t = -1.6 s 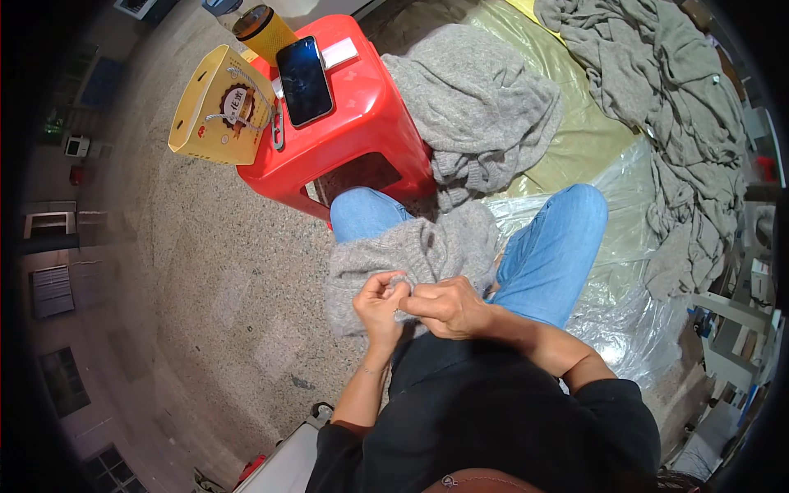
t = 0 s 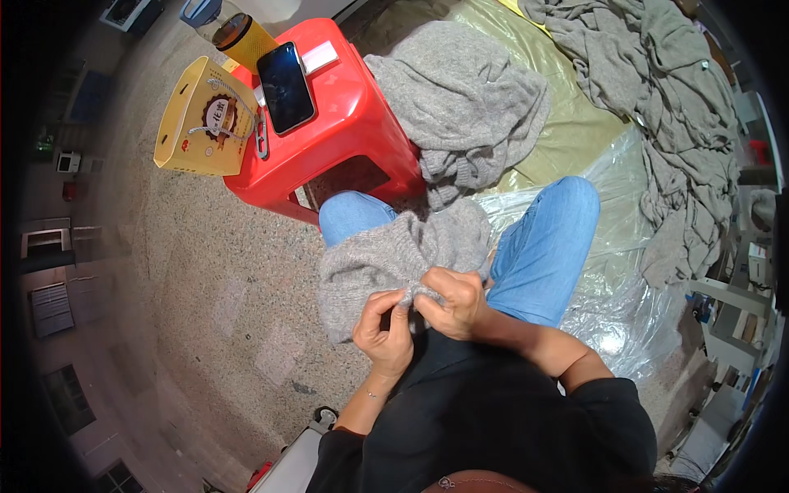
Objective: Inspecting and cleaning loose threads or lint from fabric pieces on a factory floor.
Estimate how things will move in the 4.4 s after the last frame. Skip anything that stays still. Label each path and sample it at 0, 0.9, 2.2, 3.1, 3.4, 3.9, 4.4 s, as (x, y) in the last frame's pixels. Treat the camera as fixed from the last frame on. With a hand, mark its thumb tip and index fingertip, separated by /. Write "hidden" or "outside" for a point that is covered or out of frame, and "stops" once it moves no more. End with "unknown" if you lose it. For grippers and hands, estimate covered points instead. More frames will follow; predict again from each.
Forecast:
grey knit cardigan: (397, 263) (404, 264) (409, 250) (408, 267) (407, 266) (414, 248) (412, 249)
left hand: (404, 296)/(401, 290) (398, 288)/(396, 284) (400, 284)/(398, 276) (346, 285)/(350, 281) (376, 278)/(380, 279) (408, 286)/(406, 275) (406, 292)/(403, 285)
right hand: (423, 298)/(426, 289) (427, 265)/(432, 267) (411, 286)/(419, 285) (484, 252)/(481, 241) (493, 257)/(488, 249) (437, 290)/(427, 289) (436, 294)/(432, 290)

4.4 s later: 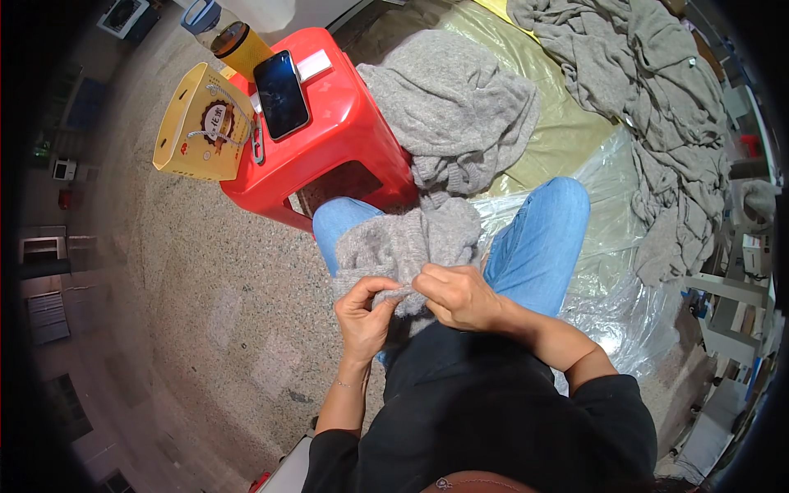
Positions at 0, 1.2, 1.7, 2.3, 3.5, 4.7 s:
grey knit cardigan: (404, 250) (406, 267) (409, 253) (407, 249) (379, 292) (377, 249)
left hand: (400, 293)/(396, 286) (374, 292)/(374, 287) (401, 295)/(399, 284) (402, 290)/(399, 280) (257, 349)/(253, 341) (392, 260)/(392, 253)
right hand: (430, 295)/(425, 290) (458, 251)/(455, 234) (409, 272)/(413, 275) (407, 275)/(412, 274) (429, 299)/(415, 284) (425, 271)/(411, 262)

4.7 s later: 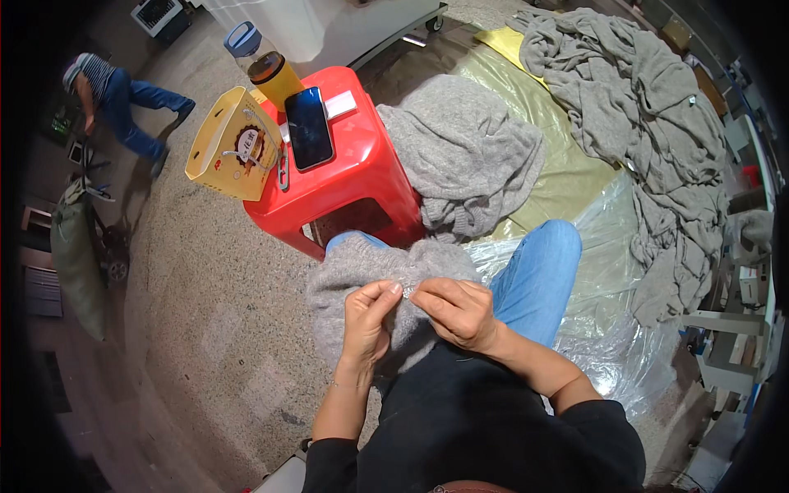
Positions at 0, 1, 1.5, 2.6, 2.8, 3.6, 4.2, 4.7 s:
grey knit cardigan: (388, 281) (416, 280) (397, 293) (398, 283) (396, 297) (402, 275) (391, 280) (397, 279)
left hand: (401, 292)/(401, 286) (387, 298)/(381, 287) (368, 298)/(370, 294) (361, 291)/(361, 284) (340, 298)/(344, 292) (402, 301)/(401, 295) (413, 323)/(409, 314) (402, 319)/(401, 313)
right hand: (430, 304)/(418, 294) (410, 310)/(415, 296) (490, 274)/(473, 255) (410, 320)/(414, 307) (470, 293)/(467, 274) (424, 314)/(423, 306) (436, 319)/(425, 311) (415, 324)/(422, 318)

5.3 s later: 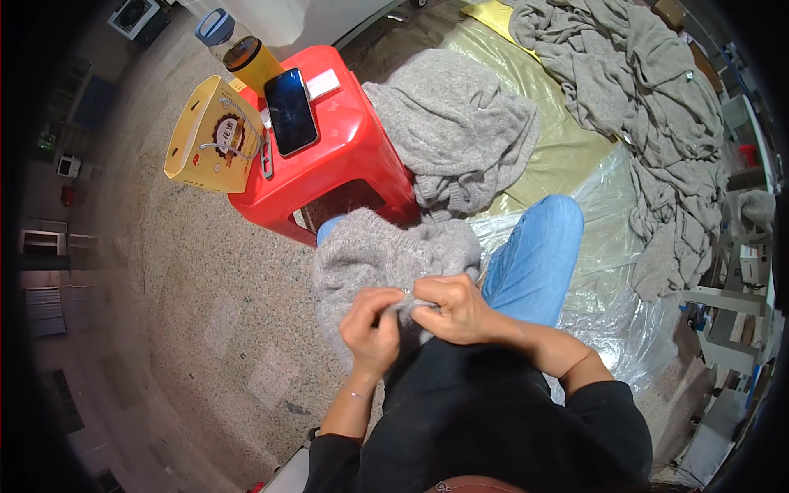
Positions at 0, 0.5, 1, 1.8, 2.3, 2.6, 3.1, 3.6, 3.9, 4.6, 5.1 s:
grey knit cardigan: (392, 263) (397, 264) (643, 61) hidden hidden hidden hidden hidden hidden hidden hidden
grey knit cardigan: (454, 121) (454, 121) (454, 121) (454, 121) (470, 109) (490, 195) (402, 303) (387, 310) (402, 305) (400, 281) (405, 273)
left hand: (393, 304)/(398, 300) (396, 331)/(391, 290) (355, 298)/(346, 274) (401, 300)/(396, 287) (425, 189)/(416, 167) (331, 326)/(329, 310) (259, 322)/(257, 316) (267, 328)/(266, 320) (382, 302)/(377, 289) (389, 282)/(385, 274) (407, 301)/(407, 294)
right hand: (418, 309)/(433, 304) (434, 333)/(410, 312) unknown

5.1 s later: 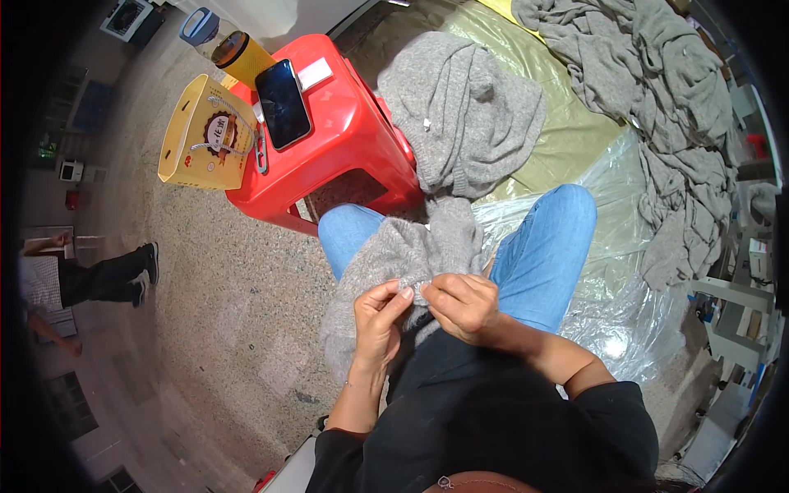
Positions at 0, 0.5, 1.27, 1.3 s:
left hand: (409, 293)/(409, 286) (412, 295)/(407, 284) (394, 299)/(398, 288) (390, 299)/(392, 288)
right hand: (431, 299)/(427, 293) (435, 296)/(430, 285) (454, 270)/(451, 252) (461, 261)/(459, 242)

